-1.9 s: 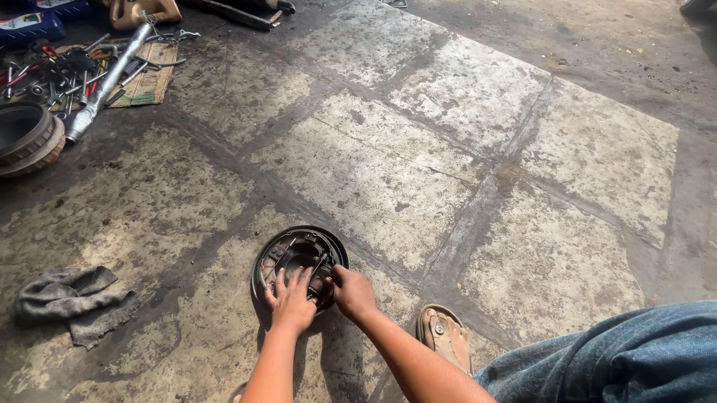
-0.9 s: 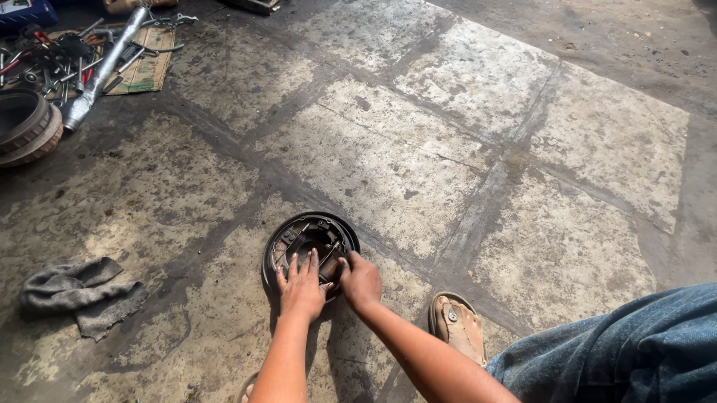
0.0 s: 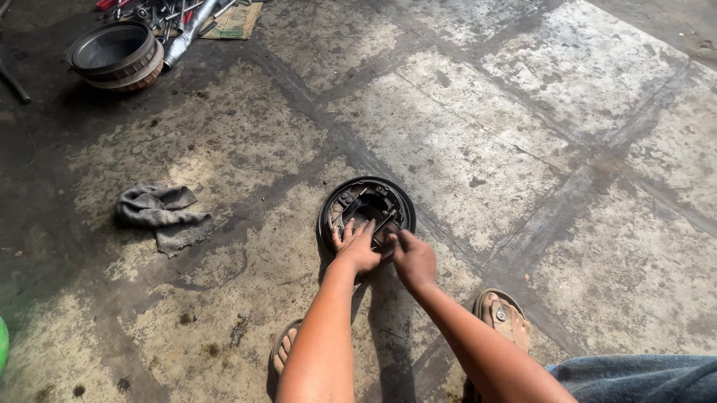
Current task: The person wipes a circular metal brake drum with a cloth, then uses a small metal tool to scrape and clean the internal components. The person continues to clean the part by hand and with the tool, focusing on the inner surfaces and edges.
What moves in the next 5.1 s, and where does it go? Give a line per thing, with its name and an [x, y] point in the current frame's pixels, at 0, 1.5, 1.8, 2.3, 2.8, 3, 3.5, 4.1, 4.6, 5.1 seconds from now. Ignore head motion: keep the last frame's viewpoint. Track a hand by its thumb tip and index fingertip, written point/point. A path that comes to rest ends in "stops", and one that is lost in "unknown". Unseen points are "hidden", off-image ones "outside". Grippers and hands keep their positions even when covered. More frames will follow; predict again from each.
small flat metal scraper: [392, 235] [399, 225] [398, 231] [396, 236] [405, 235] [401, 238] [390, 237] [395, 236] [413, 239] [441, 206]
left hand: [377, 257]/[370, 220] [374, 252]/[366, 212] [375, 251]/[369, 213] [376, 251]/[368, 215] [376, 251]/[368, 215] [375, 251]/[368, 215] [375, 251]/[368, 214] [374, 250]/[368, 213] [375, 249]/[369, 212] [384, 245]/[385, 215]
right hand: [392, 236]/[397, 241] [396, 226]/[404, 234] [401, 234]/[407, 239] [396, 240]/[401, 243] [405, 234]/[411, 239] [401, 241]/[410, 245] [394, 240]/[401, 245] [393, 237]/[396, 243] [413, 237]/[412, 249] [445, 205]/[438, 215]

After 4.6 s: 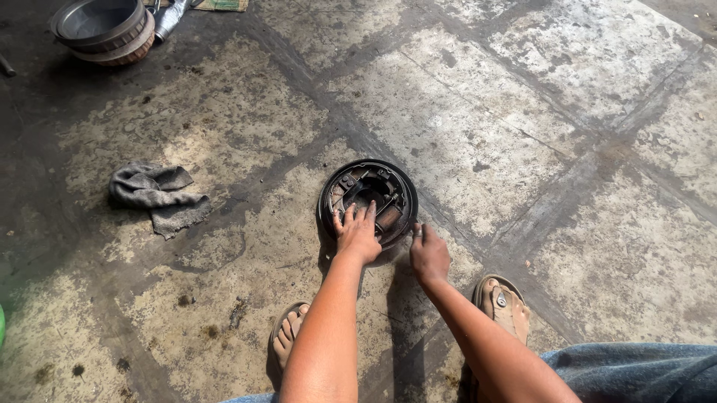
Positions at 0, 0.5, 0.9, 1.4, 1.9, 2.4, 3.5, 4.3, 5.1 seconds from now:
round black drum brake plate assembly: [369, 203] [373, 212] [382, 200] [384, 176] [372, 189] [404, 192] [384, 185] [376, 183] [378, 180]
small flat metal scraper: [417, 227] [445, 194] [446, 156] [412, 163] [399, 174] [436, 175] [418, 164] [419, 157] [404, 155]
left hand: [377, 238]/[370, 200] [386, 234]/[387, 203] [385, 200]/[375, 179] [357, 141]/[335, 140] [362, 137]/[348, 157] [396, 167]/[393, 180] [389, 155]/[392, 162] [372, 144]/[375, 161] [379, 141]/[382, 158]
right hand: [416, 226]/[415, 238] [450, 192]/[442, 203] [450, 160]/[439, 171] [416, 164]/[416, 174] [401, 175]/[400, 185] [434, 182]/[430, 184] [423, 165]/[414, 174] [417, 161]/[413, 172] [405, 160]/[407, 167]

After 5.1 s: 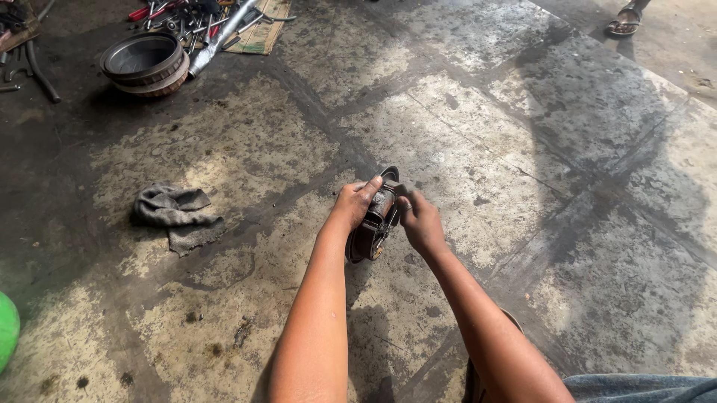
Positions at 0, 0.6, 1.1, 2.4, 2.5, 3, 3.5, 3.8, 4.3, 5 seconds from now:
small flat metal scraper: [401, 193] [403, 197] [401, 202] [402, 192] [401, 193] [401, 194] [403, 195] [405, 197] [406, 196] [392, 217]
left hand: [378, 179]/[380, 194] [391, 186]/[389, 199] [397, 185]/[390, 200] [390, 178]/[387, 194] [392, 179]/[389, 195] [397, 181]/[389, 198] [397, 183]/[390, 200] [398, 186]/[390, 202] [397, 182]/[391, 198] [392, 184]/[387, 201]
right hand: [402, 197]/[404, 204] [404, 203]/[409, 210] [401, 203]/[400, 205] [401, 193]/[402, 203] [398, 197]/[402, 206] [396, 201]/[399, 210] [402, 197]/[407, 210] [405, 198]/[409, 215] [403, 200]/[404, 213] [394, 217]/[394, 224]

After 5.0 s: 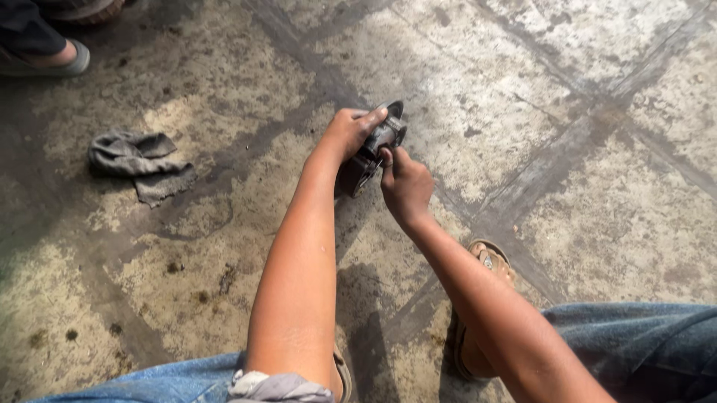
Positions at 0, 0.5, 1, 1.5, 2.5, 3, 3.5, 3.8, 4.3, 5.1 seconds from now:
small flat metal scraper: [387, 149] [403, 130] [398, 132] [396, 119] [399, 128] [401, 125] [407, 128] [417, 123] [408, 121] [409, 115]
left hand: [386, 110]/[381, 130] [397, 112]/[388, 130] [398, 110]/[387, 131] [394, 102]/[384, 123] [398, 111]/[390, 127] [396, 109]/[390, 128] [402, 113]/[392, 129] [397, 108]/[388, 125] [398, 109]/[390, 125] [401, 113]/[392, 127]
right hand: [388, 149]/[389, 157] [401, 134]/[404, 153] [394, 134]/[395, 150] [390, 126]/[393, 140] [393, 134]/[401, 151] [393, 133]/[398, 141] [404, 131]/[403, 146] [421, 125]/[422, 132] [406, 117]/[409, 128] [401, 128]/[406, 130]

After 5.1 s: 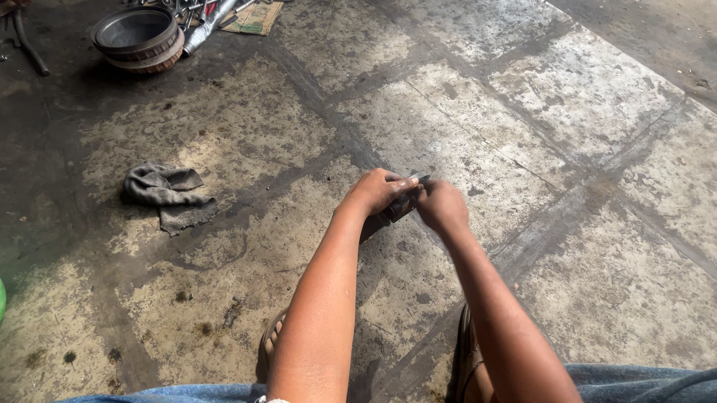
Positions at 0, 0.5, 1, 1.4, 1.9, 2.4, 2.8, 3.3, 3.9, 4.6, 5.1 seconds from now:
small flat metal scraper: [422, 182] [430, 185] [427, 185] [425, 187] [424, 189] [419, 186] [419, 190] [419, 196] [411, 196] [421, 229] hidden
right hand: [414, 193]/[419, 196] [435, 182]/[438, 193] [424, 184]/[429, 191] [419, 195]/[420, 201] [423, 184]/[423, 193] [420, 183]/[419, 193] [416, 187]/[420, 195] [421, 201]/[422, 214] [413, 203]/[407, 207] [413, 237]/[437, 245] [407, 264]/[411, 264]

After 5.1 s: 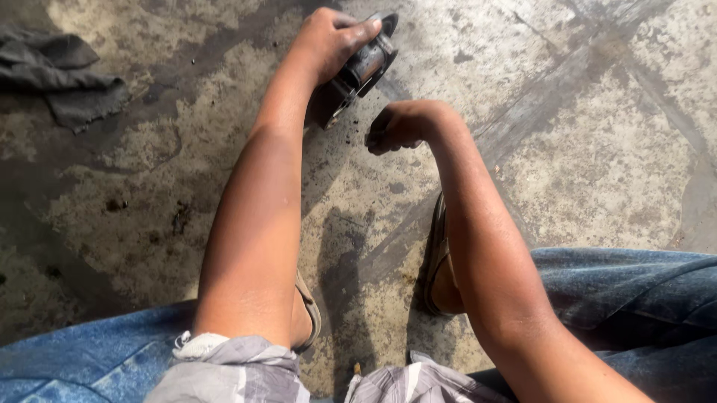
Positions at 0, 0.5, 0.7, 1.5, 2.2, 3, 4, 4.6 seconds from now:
small flat metal scraper: hidden hidden hidden [425, 58] [410, 52] [401, 24] hidden [406, 1]
left hand: [378, 29]/[365, 40] [375, 29]/[363, 44] [376, 27]/[359, 53] [375, 23]/[364, 37] [363, 11]/[359, 26] [371, 2]/[368, 28] outside/[377, 12] outside/[378, 14]
right hand: [373, 154]/[379, 153] [359, 151]/[382, 161] [362, 152]/[385, 161] [430, 68]/[425, 62] [395, 53]/[398, 48] [398, 54]/[382, 34] [374, 56]/[359, 50] [410, 16]/[426, 4]

